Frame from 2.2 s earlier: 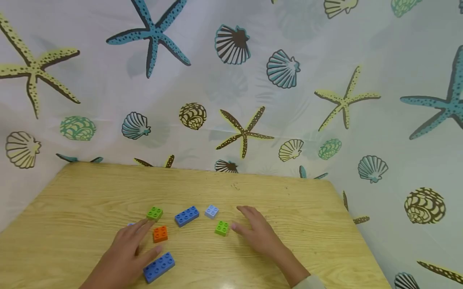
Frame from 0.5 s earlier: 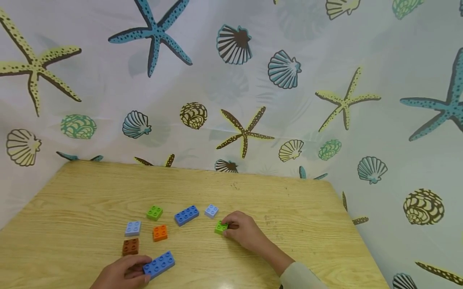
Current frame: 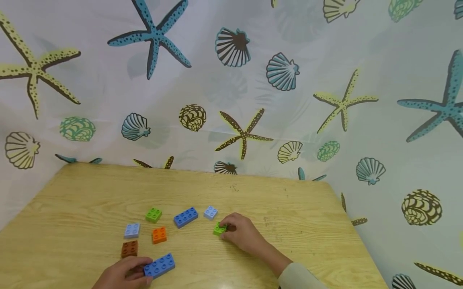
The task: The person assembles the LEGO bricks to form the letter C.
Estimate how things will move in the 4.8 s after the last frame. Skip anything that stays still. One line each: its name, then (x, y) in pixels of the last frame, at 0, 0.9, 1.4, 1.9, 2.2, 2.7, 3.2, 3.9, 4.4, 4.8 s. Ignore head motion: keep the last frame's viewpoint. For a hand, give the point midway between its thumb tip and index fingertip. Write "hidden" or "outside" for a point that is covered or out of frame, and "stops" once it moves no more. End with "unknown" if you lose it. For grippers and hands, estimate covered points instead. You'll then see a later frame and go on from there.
long blue LEGO brick: (159, 266) (165, 263) (173, 260) (181, 257) (186, 257) (194, 255) stops
green square LEGO brick: (220, 230) (219, 233) (217, 237) (213, 243) (212, 245) (211, 249) stops
left hand: (151, 258) (155, 253) (163, 249) (171, 246) (175, 245) (182, 244) (183, 243) (183, 243) (182, 242) (164, 234)
right hand: (209, 223) (209, 226) (207, 229) (203, 235) (202, 237) (201, 240) stops

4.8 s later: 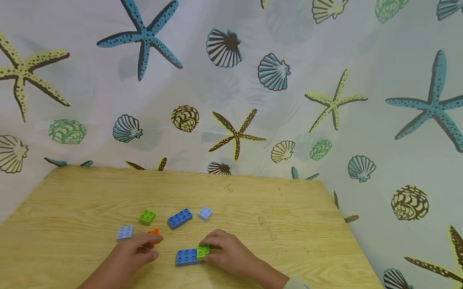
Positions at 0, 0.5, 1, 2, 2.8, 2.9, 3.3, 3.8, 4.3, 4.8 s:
brown square LEGO brick: (122, 252) (122, 252) (124, 252) (137, 252) (172, 255) (173, 255) stops
left hand: (158, 236) (131, 231) (126, 237) (138, 239) (171, 244) (172, 244) (175, 244) (175, 244) (175, 244) (162, 234)

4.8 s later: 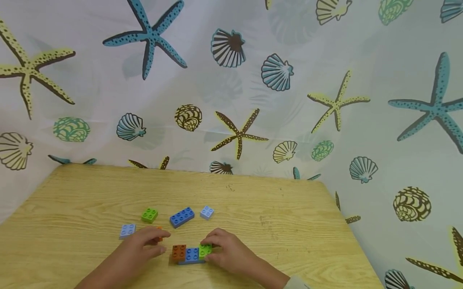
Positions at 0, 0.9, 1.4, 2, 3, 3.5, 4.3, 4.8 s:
light blue square LEGO brick: (127, 230) (127, 230) (128, 230) (133, 234) (166, 243) (175, 247) (178, 248) (179, 248)
left hand: (164, 232) (131, 219) (132, 220) (137, 222) (166, 231) (175, 236) (179, 237) (179, 238)

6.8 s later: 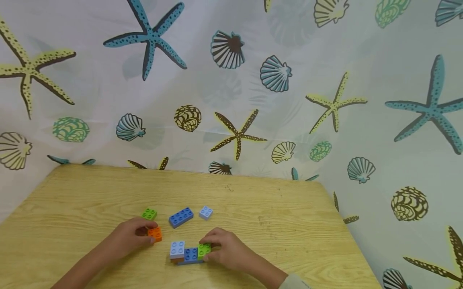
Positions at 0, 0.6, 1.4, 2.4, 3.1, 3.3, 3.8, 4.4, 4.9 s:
orange square LEGO brick: (155, 234) (155, 232) (169, 237) (177, 244) stops
left hand: (154, 223) (155, 222) (168, 226) (175, 234) (176, 234) (176, 234) (170, 227) (149, 209) (148, 205)

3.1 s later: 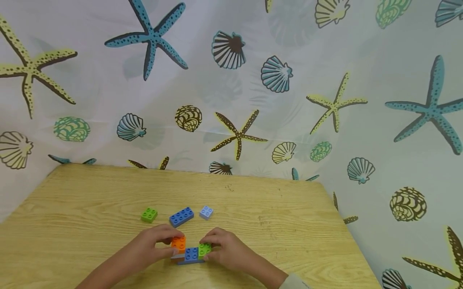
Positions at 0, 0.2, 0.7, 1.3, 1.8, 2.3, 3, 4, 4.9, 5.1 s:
green square LEGO brick: (149, 215) (149, 215) (149, 215) (149, 215) (150, 215) (150, 216) (151, 217) (166, 229) (178, 239) (179, 239)
left hand: (177, 234) (177, 233) (171, 226) (150, 208) (148, 205) (148, 206) (149, 208) (163, 217) (174, 228) (175, 228)

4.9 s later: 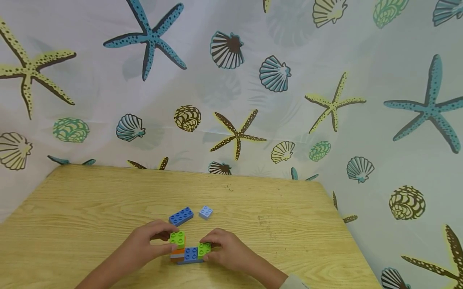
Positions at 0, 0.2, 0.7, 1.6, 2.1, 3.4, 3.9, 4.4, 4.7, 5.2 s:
right hand: (193, 240) (192, 239) (192, 239) (173, 230) (173, 230) (182, 212) (178, 207) (176, 210) (176, 212) (181, 204)

